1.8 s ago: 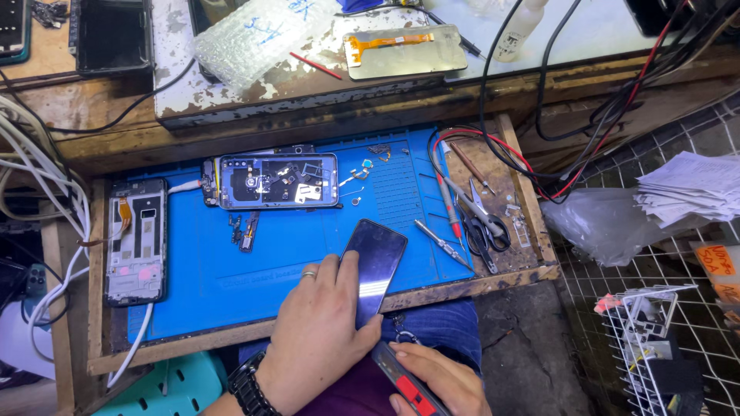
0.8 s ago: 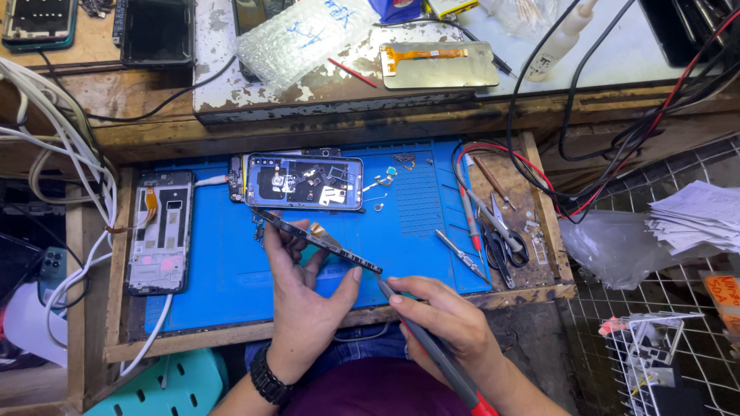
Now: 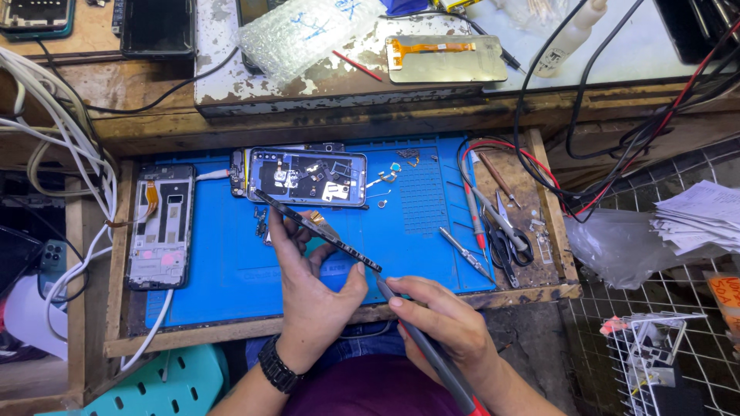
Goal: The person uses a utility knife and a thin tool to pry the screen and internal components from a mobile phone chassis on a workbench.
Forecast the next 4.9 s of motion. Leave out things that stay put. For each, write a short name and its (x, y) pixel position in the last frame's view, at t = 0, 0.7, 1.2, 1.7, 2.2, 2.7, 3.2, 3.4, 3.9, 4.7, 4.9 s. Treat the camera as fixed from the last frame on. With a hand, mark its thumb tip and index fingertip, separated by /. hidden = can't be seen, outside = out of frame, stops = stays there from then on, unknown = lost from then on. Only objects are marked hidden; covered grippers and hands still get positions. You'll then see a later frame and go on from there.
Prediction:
black phone screen assembly: (319, 232) (319, 229) (320, 229) (322, 228) (326, 229) (327, 230) (329, 231) (333, 235) (336, 229) stops
red and gray utility knife: (435, 354) (429, 353) (429, 352) (428, 356) (427, 354) (425, 355) (440, 356) (442, 342) (432, 331) (429, 330) (420, 323)
left hand: (360, 267)/(273, 205) (361, 266)/(276, 203) (363, 265)/(278, 202) (357, 263)/(256, 186) (354, 257)/(266, 178) (348, 252)/(269, 177) (351, 254)/(273, 179) (358, 260)/(286, 184) (366, 262)/(297, 185) (373, 263)/(303, 186) (375, 262)/(309, 188)
right hand: (406, 322)/(394, 298) (397, 316)/(393, 306) (397, 313)/(392, 305) (398, 315)/(393, 307) (395, 314)/(391, 308) (396, 316)/(391, 309) (408, 324)/(412, 309) (401, 310)/(407, 293) (391, 304)/(395, 282) (387, 298)/(391, 279) (382, 288)/(390, 272)

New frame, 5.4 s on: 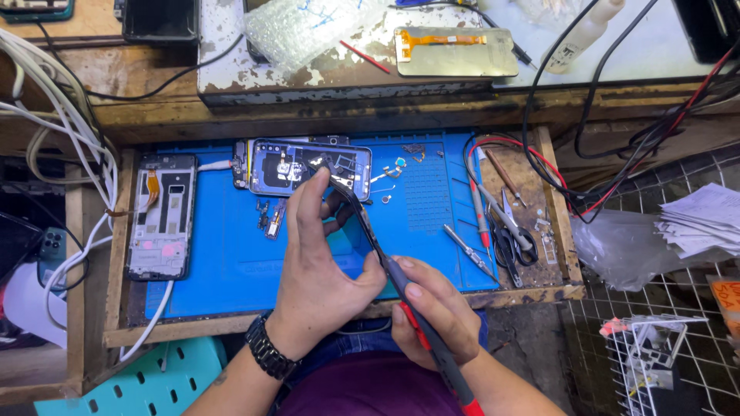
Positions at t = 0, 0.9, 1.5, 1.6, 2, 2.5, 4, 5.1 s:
black phone screen assembly: (354, 226) (364, 231) (368, 229) (367, 229) (369, 226) (372, 232) (385, 242) (406, 248)
red and gray utility knife: (430, 333) (435, 327) (440, 319) (441, 316) (451, 323) (456, 332) (482, 340) (493, 349)
left hand: (374, 256)/(321, 171) (384, 263)/(336, 176) (387, 265)/(342, 182) (386, 266)/(341, 181) (385, 264)/(351, 188) (391, 264)/(363, 194) (394, 272)/(379, 202) (414, 277)/(408, 210)
right hand: (397, 302)/(413, 285) (401, 290)/(418, 271) (404, 280)/(423, 260) (404, 280)/(423, 261) (413, 288)/(430, 268) (416, 293)/(433, 272) (434, 298)/(437, 277) (456, 306)/(467, 277)

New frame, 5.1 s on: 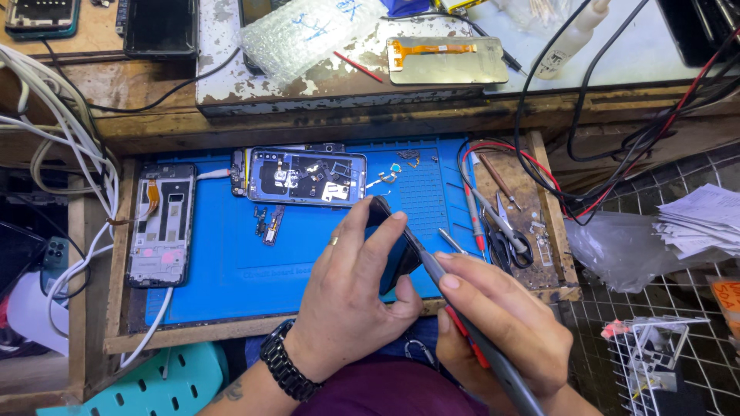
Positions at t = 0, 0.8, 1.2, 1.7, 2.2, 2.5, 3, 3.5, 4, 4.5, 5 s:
black phone screen assembly: (395, 247) (366, 229) (363, 224) (349, 231) (344, 236) (336, 238) (331, 235) (339, 236) (341, 236) (340, 240) (340, 266)
red and gray utility knife: hidden (427, 337) (421, 336) (455, 319) (486, 243) (455, 210) (525, 201) (527, 206) (515, 217) stops
wooden drawer with blue mat: (343, 238) (343, 238) (343, 238) (343, 238) (343, 238) (343, 238) (343, 238) (343, 238) (332, 234) (334, 241) (336, 260)
left hand: (405, 276)/(396, 211) (378, 259)/(357, 190) (374, 253)/(352, 183) (350, 237)/(320, 171) (346, 244)/(312, 178) (340, 249)/(303, 180) (337, 251)/(298, 183) (342, 251)/(306, 180) (344, 248)/(308, 180) (341, 249)/(306, 183) (344, 280)/(305, 215)
right hand: (444, 302)/(452, 273) (410, 309)/(420, 289) (403, 308)/(414, 288) (425, 311)/(439, 283) (461, 272)/(477, 253) (466, 246)/(483, 222) (536, 232)/(553, 205) (533, 242)/(549, 214) (398, 326)/(404, 289) (397, 326)/(401, 300) (402, 349)/(405, 323)

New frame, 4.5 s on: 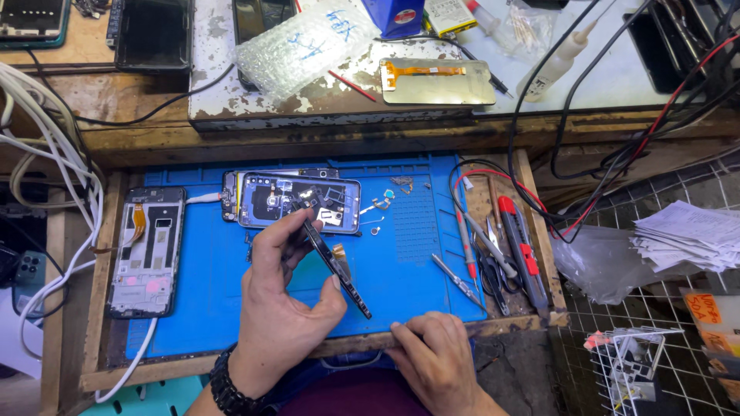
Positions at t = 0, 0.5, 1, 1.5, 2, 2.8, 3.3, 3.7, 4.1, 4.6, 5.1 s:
black phone screen assembly: (335, 268) (336, 294) (340, 292) (339, 269) (335, 256) (331, 257) (360, 270) (371, 278) (372, 279) (360, 276) (327, 259)
wooden drawer with blue mat: (327, 265) (329, 284) (330, 278) (327, 264) (329, 249) (322, 248) stops
left hand: (336, 276)/(302, 210) (339, 308)/(300, 242) (343, 305)/(304, 238) (339, 279)/(307, 212) (338, 267)/(298, 203) (333, 264)/(290, 202) (372, 305)/(353, 242) (383, 313)/(367, 259) (385, 313)/(367, 261) (374, 311)/(352, 260) (347, 293)/(318, 244)
right hand: (390, 350)/(394, 324) (394, 373)/(398, 347) (393, 369)/(397, 344) (392, 351)/(397, 328) (388, 334)/(393, 309) (513, 249)/(528, 232) (400, 356)/(403, 345) (374, 397)/(380, 401) (365, 401)/(372, 405) (426, 342)/(429, 333) (488, 254)/(496, 242)

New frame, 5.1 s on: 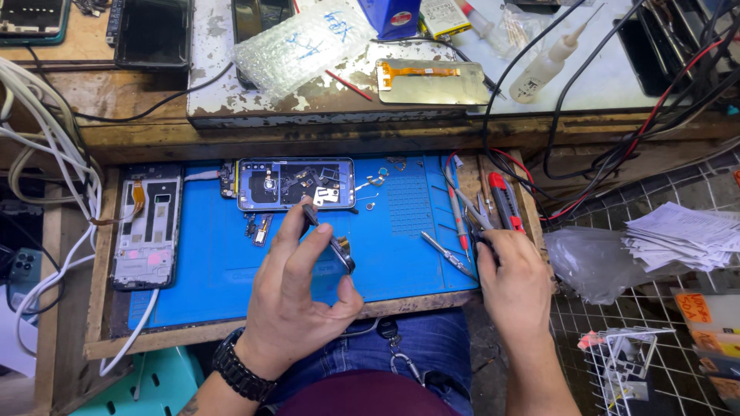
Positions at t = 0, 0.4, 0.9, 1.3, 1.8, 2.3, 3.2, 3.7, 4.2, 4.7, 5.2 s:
black phone screen assembly: (331, 240) (332, 245) (332, 244) (333, 239) (338, 242) (342, 241) (341, 243) (342, 245) (349, 248) (347, 248) (354, 250)
thin wooden-handled blade tool: (483, 181) (483, 181) (468, 172) (456, 166) (379, 339) (350, 338) (330, 310) (328, 316) (299, 332) (286, 324) (286, 309)
left hand: (348, 276)/(323, 222) (348, 278)/(322, 225) (348, 278)/(321, 225) (347, 273)/(321, 219) (351, 274)/(329, 218) (353, 275)/(330, 218) (361, 277)/(312, 194) (358, 281)/(319, 197) (367, 280)/(325, 200) (365, 280)/(323, 199) (372, 285)/(332, 203)
right hand: (483, 244)/(490, 233) (492, 211)/(496, 204) (485, 178)/(492, 176) (482, 183)/(488, 177) (418, 311)/(449, 299) (384, 312)/(407, 306) (385, 297)/(389, 297) (386, 299)/(395, 298) (387, 292)/(399, 285) (380, 295)/(394, 290) (381, 291)/(393, 289)

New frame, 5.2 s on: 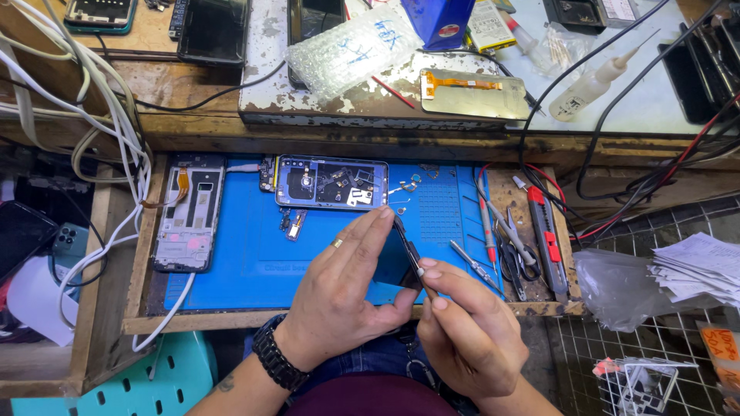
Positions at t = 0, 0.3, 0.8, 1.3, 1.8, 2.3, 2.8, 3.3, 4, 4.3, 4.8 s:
black phone screen assembly: (400, 255) (401, 257) (401, 258) (400, 264) (399, 262) (402, 264) (409, 267) (402, 293) (409, 290) (424, 255) (401, 266)
thin wooden-handled blade tool: (437, 303) (433, 295) (433, 288) (442, 284) (431, 282) (445, 275) (481, 283) (512, 275) (463, 254) (486, 217) (481, 291)
left hand: (412, 291)/(387, 208) (410, 294)/(389, 210) (410, 295)/(391, 212) (404, 302)/(390, 216) (406, 299)/(393, 219) (406, 301)/(389, 214) (411, 306)/(401, 220) (390, 332)/(410, 256) (399, 340)/(428, 291) (368, 301)/(417, 263) (424, 307)/(398, 241)
right hand: (426, 298)/(442, 297) (421, 293)/(438, 289) (422, 287)/(438, 281) (430, 284)/(450, 273) (417, 281)/(431, 275) (429, 276)/(447, 265) (460, 274)/(482, 261) (492, 277)/(503, 265) (452, 273)/(449, 259) (461, 233)/(468, 222) (453, 291)/(473, 278)

